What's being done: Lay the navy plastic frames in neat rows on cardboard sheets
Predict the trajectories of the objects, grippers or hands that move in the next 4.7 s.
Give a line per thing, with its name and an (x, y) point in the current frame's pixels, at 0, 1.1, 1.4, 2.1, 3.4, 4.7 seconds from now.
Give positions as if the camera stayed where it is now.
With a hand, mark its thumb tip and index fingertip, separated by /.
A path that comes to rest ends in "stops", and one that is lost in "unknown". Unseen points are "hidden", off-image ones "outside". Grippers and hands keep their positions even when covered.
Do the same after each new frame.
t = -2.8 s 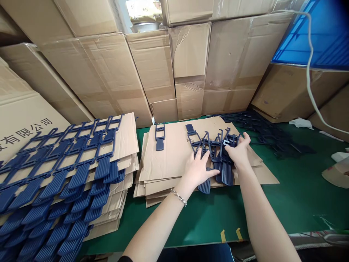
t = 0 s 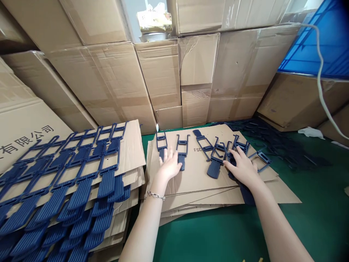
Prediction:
navy plastic frame: (182, 151) (182, 151) (182, 151) (174, 147) (185, 146) (185, 146)
navy plastic frame: (218, 158) (218, 158) (218, 158) (218, 158) (206, 156) (176, 173)
left hand: (182, 164)/(177, 153) (169, 160)/(168, 152) (170, 159)/(168, 150) (184, 164)/(181, 163) (199, 174)/(200, 173) (198, 165)/(203, 157)

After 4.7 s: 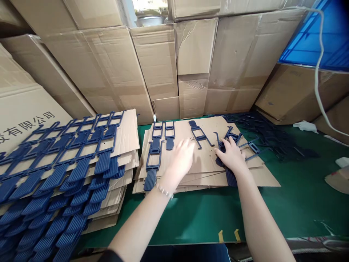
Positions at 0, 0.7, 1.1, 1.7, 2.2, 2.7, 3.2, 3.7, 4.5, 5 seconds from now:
navy plastic frame: (198, 133) (194, 123) (190, 136) (195, 140) (186, 128) (180, 128) (180, 133) stops
navy plastic frame: (232, 135) (232, 135) (232, 135) (232, 135) (232, 135) (232, 135) (232, 135) (219, 138) (210, 133) (203, 133)
navy plastic frame: (221, 148) (221, 148) (221, 148) (221, 148) (221, 148) (221, 148) (225, 144) (223, 144) (221, 133) (223, 132)
left hand: (187, 151)/(193, 144) (195, 124)/(200, 116) (194, 120)/(193, 121) (204, 150)/(202, 143) (193, 137)/(192, 130) (190, 136)/(187, 130) (215, 153)/(220, 150) (217, 154)/(215, 147) (207, 145)/(214, 136) (208, 148)/(206, 142)
right hand: (217, 147)/(221, 140) (217, 147)/(221, 140) (217, 147)/(221, 140) (217, 147)/(221, 140) (217, 147)/(220, 140) (217, 148)/(220, 140) (223, 146)/(227, 139) (228, 147)/(234, 140) (224, 147)/(224, 142) (225, 147)/(225, 142)

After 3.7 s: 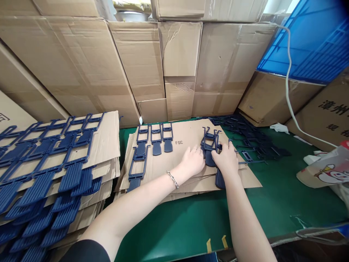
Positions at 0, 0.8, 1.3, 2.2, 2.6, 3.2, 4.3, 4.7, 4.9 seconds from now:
navy plastic frame: (207, 141) (198, 137) (191, 136) (181, 134) (180, 133) (181, 136) stops
navy plastic frame: (210, 148) (209, 137) (210, 136) (209, 142) (208, 142) (208, 142) (193, 131) (191, 132) (193, 134)
left hand: (205, 159)/(203, 151) (195, 150)/(202, 140) (196, 152)/(194, 146) (193, 147)/(188, 141) (191, 146)/(184, 138) (223, 187)/(218, 171) (224, 192)/(224, 174) unknown
right hand: (215, 151)/(221, 143) (212, 151)/(212, 146) (212, 151)/(213, 146) (212, 153)/(213, 149) (212, 152)/(213, 148) (212, 152)/(213, 148) (194, 137)/(195, 133) (192, 139)/(193, 133) (197, 138)/(200, 132)

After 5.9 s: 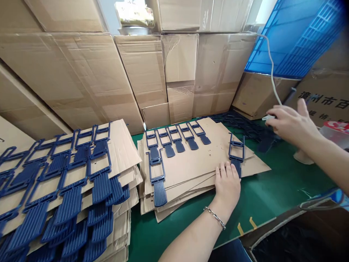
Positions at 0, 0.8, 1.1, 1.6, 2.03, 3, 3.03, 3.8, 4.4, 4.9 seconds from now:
navy plastic frame: (274, 129) (216, 126) (215, 126) (212, 127) (214, 125) (210, 121) (213, 124) stops
right hand: (272, 122)/(268, 127) (216, 131)/(216, 131) (213, 132)/(212, 130) (221, 124)/(218, 123) (213, 131)/(216, 129) (210, 127)/(209, 125) (207, 129)/(206, 126) (205, 133)/(205, 131) (202, 135)/(201, 133) (203, 137)/(202, 132)

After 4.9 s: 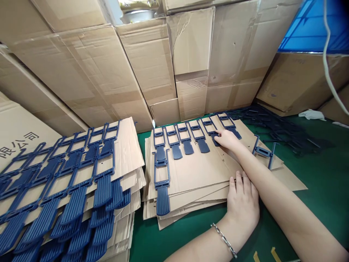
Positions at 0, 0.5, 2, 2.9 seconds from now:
navy plastic frame: (263, 156) (263, 156) (257, 158) (180, 174)
left hand: (256, 194)/(250, 177) (255, 194)/(250, 177) (241, 189)/(250, 172) (176, 213)/(194, 189)
right hand: (216, 137)/(215, 131) (220, 135)/(217, 131) (269, 117)/(265, 101) (270, 120)/(270, 106)

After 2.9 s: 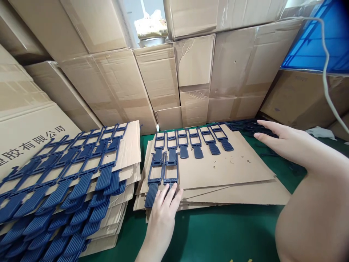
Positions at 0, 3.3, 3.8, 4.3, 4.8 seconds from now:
bunch of navy plastic frames: hidden (284, 153) (321, 142) outside (236, 178)
right hand: (254, 133)/(258, 121) (293, 152)/(293, 146) (327, 144)/(329, 136) (281, 157)/(276, 159) (200, 176)/(198, 159)

